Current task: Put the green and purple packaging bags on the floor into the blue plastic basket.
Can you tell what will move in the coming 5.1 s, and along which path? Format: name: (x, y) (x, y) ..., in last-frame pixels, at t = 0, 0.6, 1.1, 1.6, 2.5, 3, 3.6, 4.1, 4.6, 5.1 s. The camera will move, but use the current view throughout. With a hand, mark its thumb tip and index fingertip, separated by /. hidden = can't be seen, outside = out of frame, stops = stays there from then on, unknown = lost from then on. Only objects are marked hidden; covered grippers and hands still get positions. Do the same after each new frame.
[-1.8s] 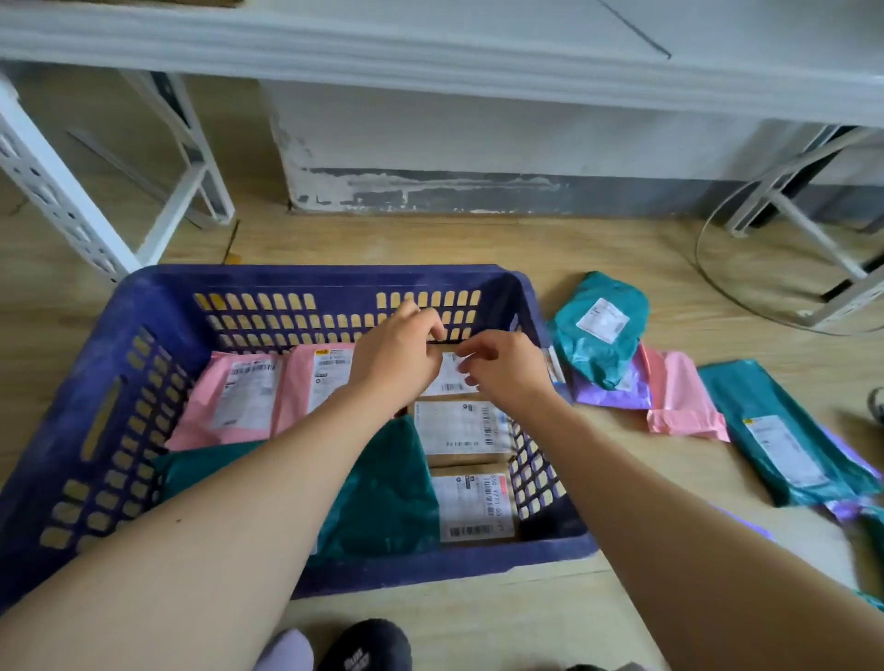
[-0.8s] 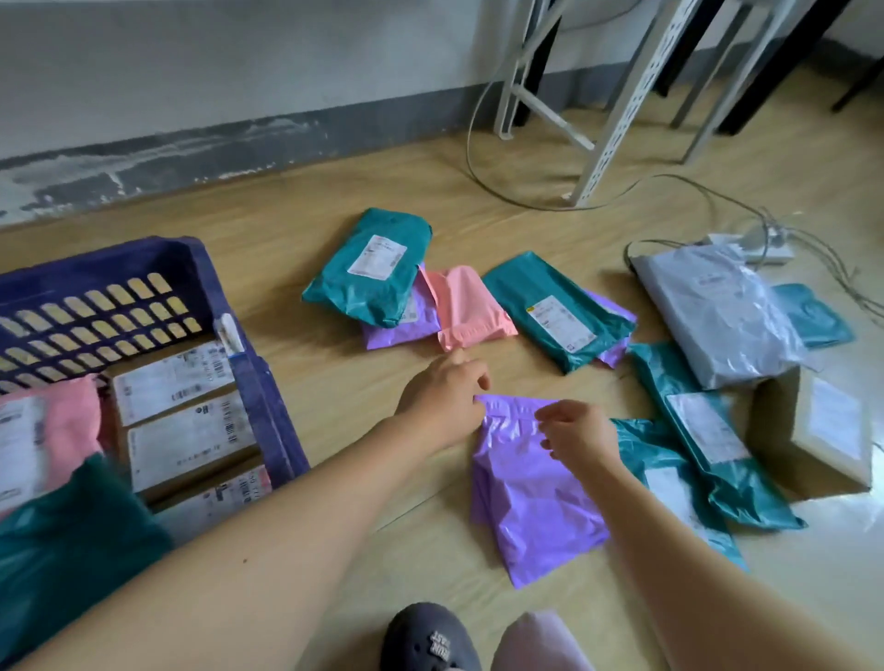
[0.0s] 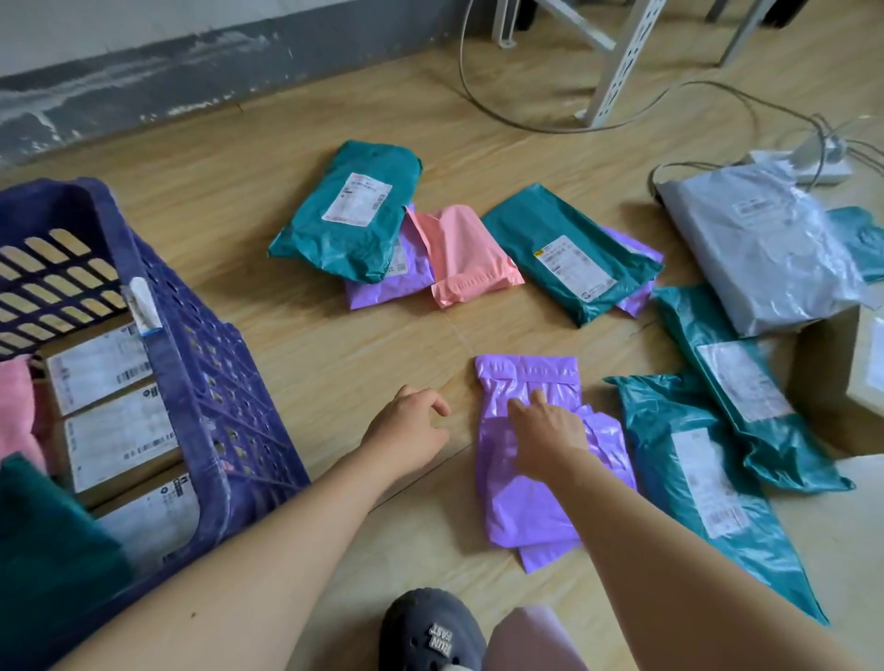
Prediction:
purple mailer bag with white label: (525, 457) (438, 370) (384, 393) (419, 403) (440, 362) (130, 252) hidden outside outside outside
purple mailer bag with yellow-marked label: (608, 450) (608, 450) (608, 450) (522, 466) (528, 429) (469, 336) hidden outside outside outside
left hand: (441, 425)/(446, 412) (402, 369)/(426, 410) (368, 420)/(372, 407) (377, 425)/(390, 416) (385, 387)/(406, 373) (64, 272)/(89, 268) unknown
right hand: (517, 445)/(516, 408) (469, 357)/(470, 320) (535, 423)/(530, 375) (545, 461)/(585, 401) (564, 376)/(566, 369) (535, 212)/(507, 176) outside outside outside outside

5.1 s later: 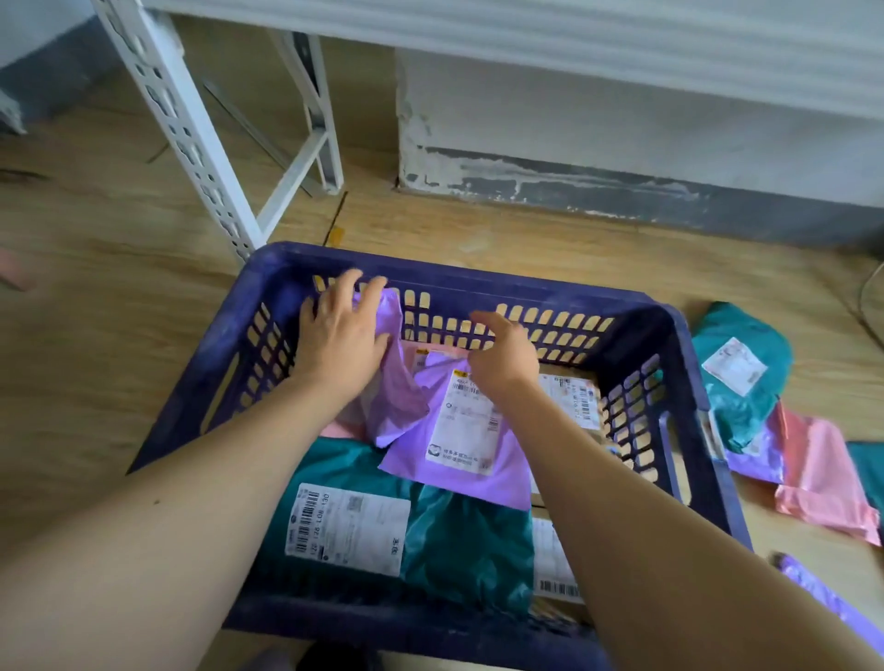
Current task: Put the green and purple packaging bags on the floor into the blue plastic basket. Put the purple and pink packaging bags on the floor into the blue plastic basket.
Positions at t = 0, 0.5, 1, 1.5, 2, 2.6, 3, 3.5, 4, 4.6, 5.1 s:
purple mailer bag with white label: (388, 371) (391, 356) (372, 366) (354, 394) (346, 391) (343, 394) (340, 388) (324, 378) (324, 378) (324, 378) hidden
purple mailer bag with yellow-marked label: (460, 429) (465, 421) (453, 397) (436, 403) (432, 406) (435, 405) (436, 405) (433, 397) stops
left hand: (381, 336)/(377, 279) (436, 377)/(341, 340) (392, 355)/(344, 347) (370, 408)/(327, 341) (370, 472)/(371, 380) (371, 448)/(374, 378) (375, 448)/(380, 377) (430, 388)/(432, 342) (599, 421)/(609, 382) outside outside
right hand: (485, 360)/(468, 309) (500, 403)/(504, 376) (504, 382)/(490, 367) (457, 420)/(467, 376) (410, 452)/(427, 389) (413, 463)/(415, 389) (420, 449)/(417, 386) (481, 402)/(473, 356) (663, 480)/(645, 419) outside outside

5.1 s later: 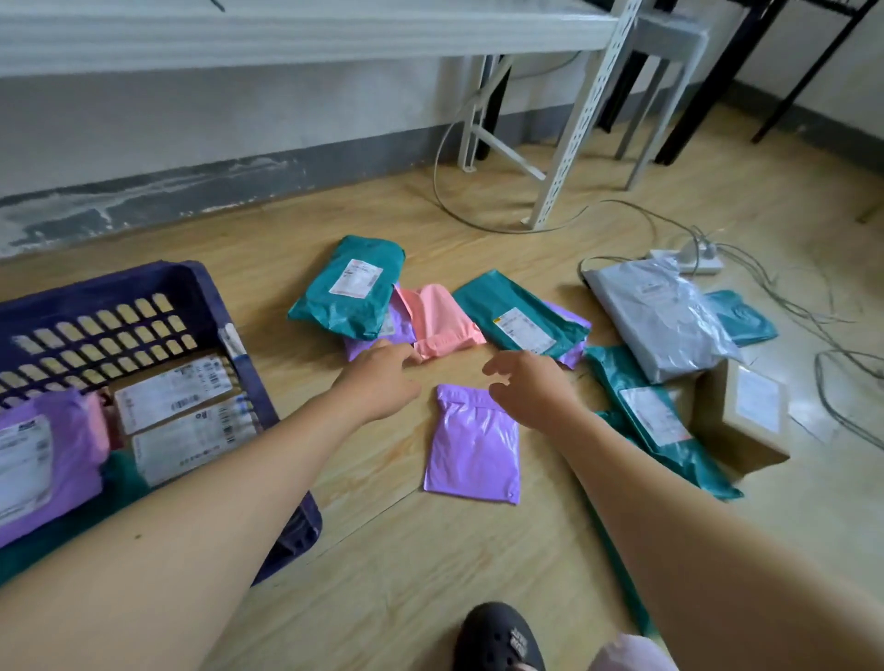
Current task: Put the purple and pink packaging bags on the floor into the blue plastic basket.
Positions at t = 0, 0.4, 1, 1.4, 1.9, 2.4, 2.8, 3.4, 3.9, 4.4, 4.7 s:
glossy purple mailer bag: (474, 445) (474, 445) (474, 445) (459, 438) (460, 410) (433, 386) (401, 330) (390, 328) (383, 307) (301, 284) (174, 297)
pink mailer bag: (442, 320) (442, 320) (442, 320) (442, 320) (442, 320) (442, 320) (442, 320) (449, 323) (451, 308) (423, 311) (346, 281)
left hand: (413, 383)/(419, 356) (448, 412)/(445, 397) (436, 422)/(420, 411) (431, 396)/(441, 412) (437, 399)/(454, 395) (420, 373)/(410, 372) (381, 322)/(380, 318) (369, 319)/(369, 310) (361, 302)/(362, 297) (264, 278)/(262, 275) (108, 289)/(110, 277)
right hand: (498, 382)/(483, 366) (508, 418)/(494, 404) (492, 434)/(506, 415) (466, 418)/(480, 408) (454, 400)/(452, 394) (461, 378)/(451, 372) (467, 351)/(469, 325) (437, 347)/(440, 340) (473, 318)/(474, 320) (458, 253)/(450, 257) (403, 206)/(396, 215)

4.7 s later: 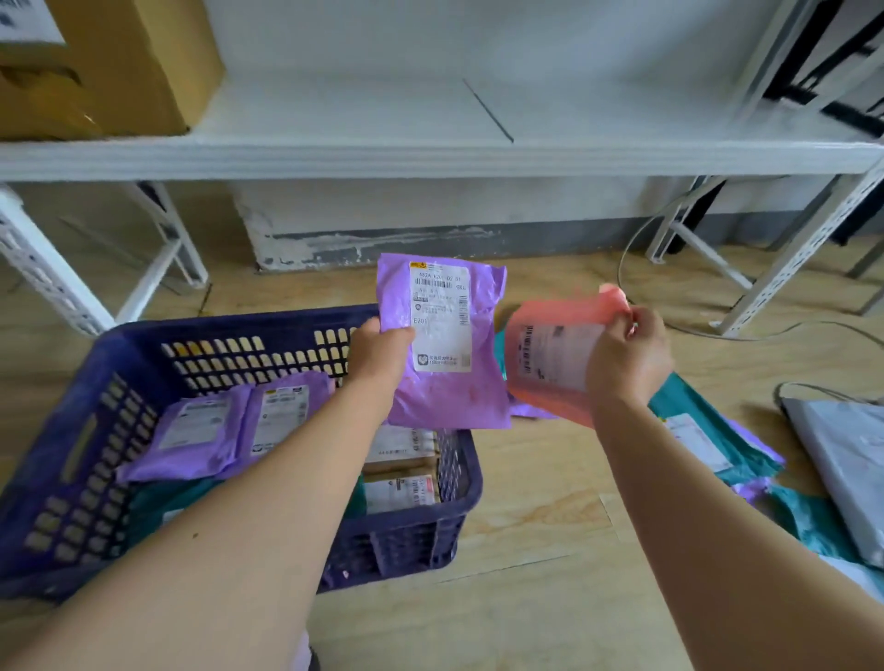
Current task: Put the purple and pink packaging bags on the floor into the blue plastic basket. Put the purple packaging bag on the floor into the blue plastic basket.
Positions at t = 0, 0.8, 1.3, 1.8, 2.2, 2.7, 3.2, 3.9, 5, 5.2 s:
glossy purple mailer bag: (443, 340) (227, 408) (181, 485) (172, 495) (174, 491) (180, 498) (190, 502) (187, 500) hidden hidden
pink mailer bag: (558, 357) (321, 398) (263, 457) (257, 477) (263, 478) (267, 486) (270, 481) (272, 457) stops
left hand: (410, 326)/(410, 317) (193, 394)/(188, 390) (136, 466)/(128, 455) (186, 482)/(194, 407) (207, 543)/(230, 433) (230, 543)/(240, 442) (231, 537)/(238, 445) (242, 453)/(245, 418) (564, 387)/(576, 373) (618, 391)/(626, 377)
right hand: (633, 312)/(620, 316) (390, 386)/(376, 374) (309, 480)/(325, 426) (298, 449)/(304, 424) (265, 513)/(262, 439) (271, 527)/(263, 450) (270, 533)/(253, 441) (297, 452)/(293, 419) (624, 450)/(608, 432) (702, 455)/(678, 437)

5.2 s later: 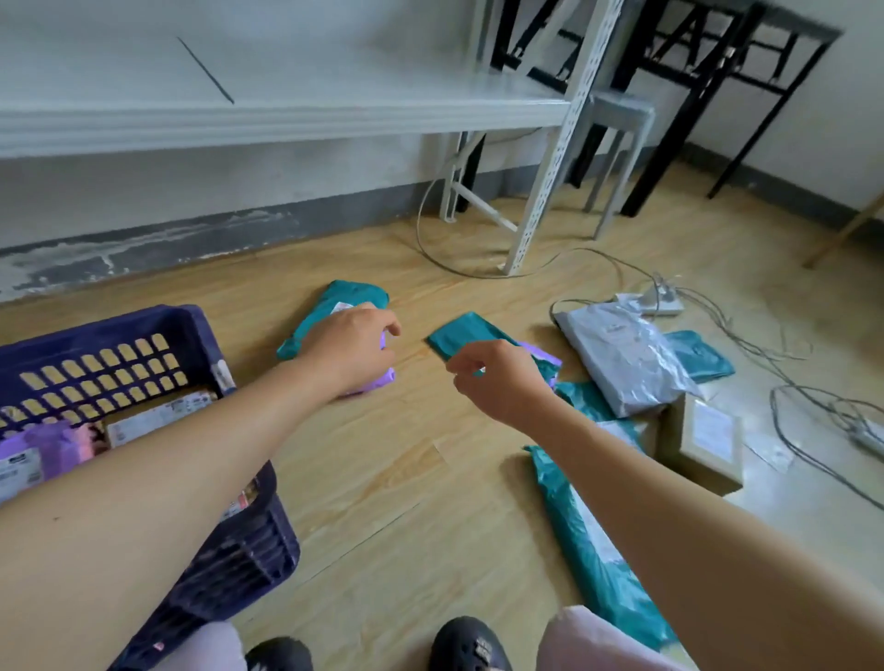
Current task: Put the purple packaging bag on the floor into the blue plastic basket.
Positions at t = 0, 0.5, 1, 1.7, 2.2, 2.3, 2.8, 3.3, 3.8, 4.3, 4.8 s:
purple mailer bag with barcode label: (378, 374) (378, 374) (378, 374) (388, 364) (429, 381) (430, 386) (464, 373) (465, 381) (472, 348) (442, 217) (152, 126)
purple mailer bag with orange writing: (543, 360) (543, 360) (543, 360) (543, 360) (543, 360) (543, 360) (539, 356) (534, 356) (562, 362) (522, 199) (341, 103)
left hand: (387, 343)/(396, 327) (409, 375)/(422, 327) (380, 365)/(386, 346) (363, 364)/(370, 355) (436, 372)/(425, 379) (439, 376)/(427, 381) (466, 372)/(463, 366) (465, 379)/(461, 375) (474, 341)/(470, 338) (439, 201)/(443, 194) (129, 87)/(140, 84)
right hand: (463, 377)/(445, 369) (499, 384)/(482, 380) (427, 375)/(419, 371) (416, 370)/(415, 364) (478, 382)/(472, 371) (489, 380)/(483, 373) (537, 393)/(536, 390) (528, 383)/(528, 382) (563, 351)/(566, 359) (534, 235)/(547, 227) (353, 108)/(362, 116)

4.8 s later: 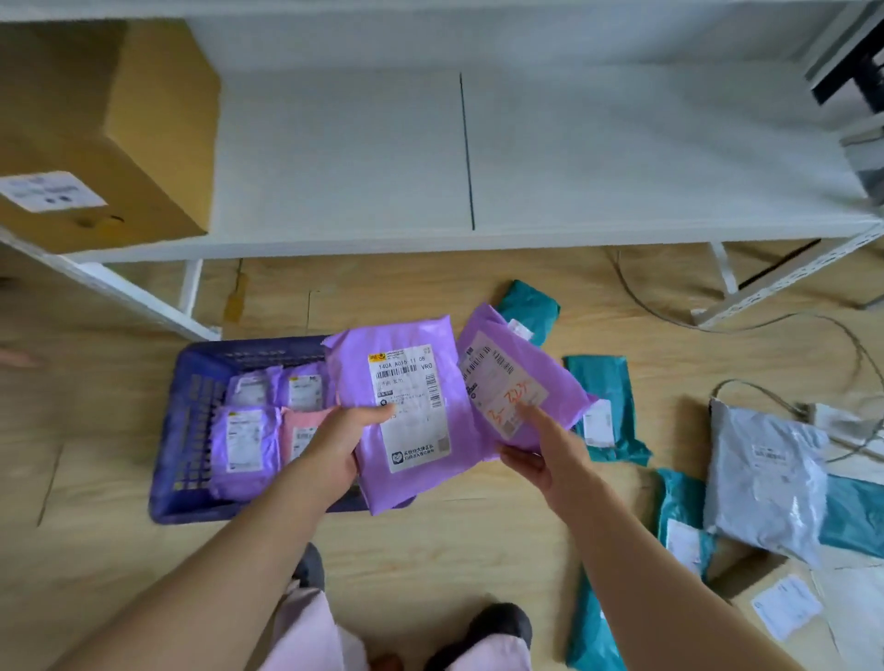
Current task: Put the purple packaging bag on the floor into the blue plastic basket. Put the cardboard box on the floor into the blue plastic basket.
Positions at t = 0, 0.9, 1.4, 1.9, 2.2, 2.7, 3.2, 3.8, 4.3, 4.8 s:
purple mailer bag with barcode label: (405, 408) (231, 409) (250, 410) (249, 413) (249, 414) (249, 404) stops
purple mailer bag with orange writing: (514, 383) (296, 400) (300, 398) (299, 398) (301, 397) stops
left hand: (399, 412)/(404, 407) (195, 396)/(200, 392) (225, 402)/(198, 376) (257, 428)/(257, 387) (256, 425)/(265, 389) (252, 395)/(266, 361) (237, 362)/(261, 326) (322, 444)/(371, 399) (700, 643)/(730, 596) outside
right hand: (515, 408)/(517, 418) (280, 429)/(277, 423) (280, 414)/(291, 446) (278, 416)/(295, 439) (289, 426)/(282, 411) (289, 403)/(284, 392) (287, 359)/(284, 345) (398, 492)/(394, 449) outside/(769, 666) outside

